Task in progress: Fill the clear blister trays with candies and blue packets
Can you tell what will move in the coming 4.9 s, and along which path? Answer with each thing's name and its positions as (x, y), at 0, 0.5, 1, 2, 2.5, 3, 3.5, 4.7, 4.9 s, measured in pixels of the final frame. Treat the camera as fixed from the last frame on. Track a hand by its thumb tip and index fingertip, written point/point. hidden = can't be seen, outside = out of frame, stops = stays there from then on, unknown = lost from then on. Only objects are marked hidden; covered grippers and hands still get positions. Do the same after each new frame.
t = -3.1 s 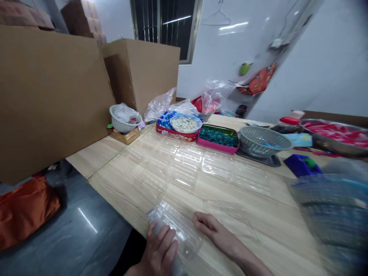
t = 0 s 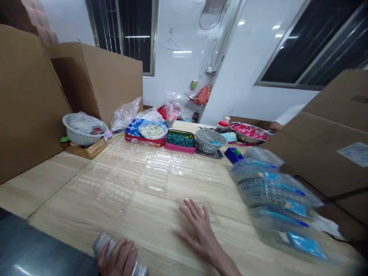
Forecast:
stack of clear blister trays: hidden (161, 248) (158, 249) (137, 260) (144, 267) (117, 258) (145, 247) (154, 251) (156, 253)
clear blister tray: (194, 212) (187, 192) (184, 192) stops
clear blister tray: hidden hidden hidden hidden hidden hidden (156, 246) (188, 228) (188, 228)
right hand: (179, 230)/(178, 209) (185, 208)/(182, 199) (175, 252)/(180, 262) (166, 206)/(169, 208) (165, 274)/outside outside outside (182, 247)/(179, 239) outside

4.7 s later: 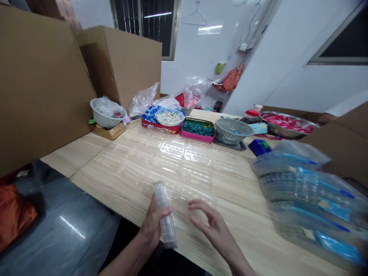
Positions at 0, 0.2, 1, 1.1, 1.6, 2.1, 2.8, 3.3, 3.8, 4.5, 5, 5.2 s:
stack of clear blister trays: (165, 215) (167, 216) (181, 232) (183, 235) (181, 238) (178, 239) (176, 234) (174, 233) (171, 235) (179, 247) (177, 233) (176, 228)
clear blister tray: hidden hidden hidden hidden hidden hidden hidden hidden (185, 235) (260, 268) (246, 227) (234, 191)
right hand: (191, 217)/(189, 212) (178, 240)/(177, 246) (199, 226)/(192, 228) (193, 221)/(190, 224) (187, 225)/(187, 229) (187, 223)/(186, 233) (182, 235)/(177, 238) (182, 236)/(177, 244) (193, 235)/(190, 247) (294, 258)/(297, 258) (261, 241)/(255, 244) (251, 208)/(246, 210)

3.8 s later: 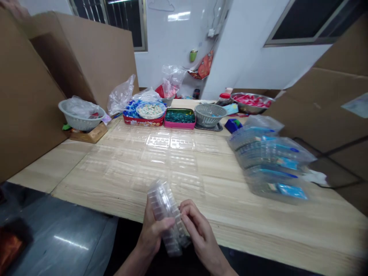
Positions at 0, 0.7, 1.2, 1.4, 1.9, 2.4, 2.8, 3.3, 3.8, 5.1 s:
stack of clear blister trays: (164, 219) (175, 227) (171, 216) (169, 212) (167, 211) (177, 220) (185, 230) (185, 227) (189, 213) (56, 223)
clear blister tray: (175, 215) (239, 224) (227, 194) (216, 167) (214, 164) (214, 164) (214, 164) (214, 164) (214, 164) hidden
clear blister tray: hidden hidden hidden hidden hidden (185, 222) (235, 214) (230, 205) (221, 196) hidden
left hand: (172, 220)/(165, 198) (179, 226)/(175, 208) unknown
right hand: (182, 213)/(182, 224) (262, 208)/(264, 207) (240, 202)/(235, 206) (230, 178)/(227, 181) (199, 187)/(196, 186) (188, 223)/(191, 234) (253, 209)/(251, 219) (240, 225)/(242, 223) (242, 204)/(232, 204) (55, 219)/(66, 222)

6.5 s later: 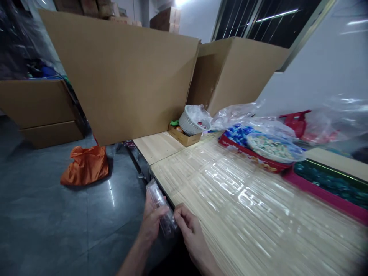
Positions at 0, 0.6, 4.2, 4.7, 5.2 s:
stack of clear blister trays: (161, 209) (178, 236) hidden hidden hidden
clear blister tray: (168, 213) (207, 220) hidden hidden hidden
left hand: (166, 205)/(158, 188) (182, 225)/(173, 212) unknown
right hand: (174, 211)/(177, 223) (219, 215)/(218, 223) unknown

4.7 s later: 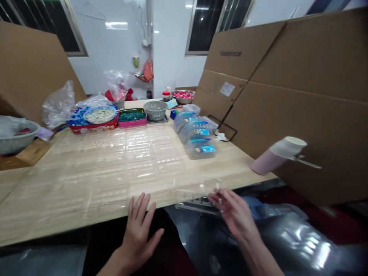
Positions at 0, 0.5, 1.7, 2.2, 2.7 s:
clear blister tray: (198, 199) (180, 184) (149, 184) (149, 187) (149, 187)
clear blister tray: hidden hidden (298, 237) (304, 240) (242, 182)
left hand: (157, 222)/(158, 204) (161, 241)/(162, 227) (164, 212)/(166, 193) (163, 211)/(166, 193) (159, 214)/(168, 193)
right hand: (224, 190)/(222, 193) (171, 168)/(176, 170) (298, 248)/(301, 256) (321, 254)/(307, 251) (254, 183)/(249, 189)

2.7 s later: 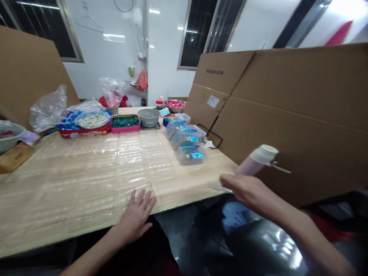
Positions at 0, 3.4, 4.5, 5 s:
left hand: (147, 221)/(156, 199) (42, 179)/(31, 172) (79, 156)/(81, 151) (95, 152)/(99, 144)
right hand: (233, 187)/(229, 192) (114, 144)/(115, 141) unknown

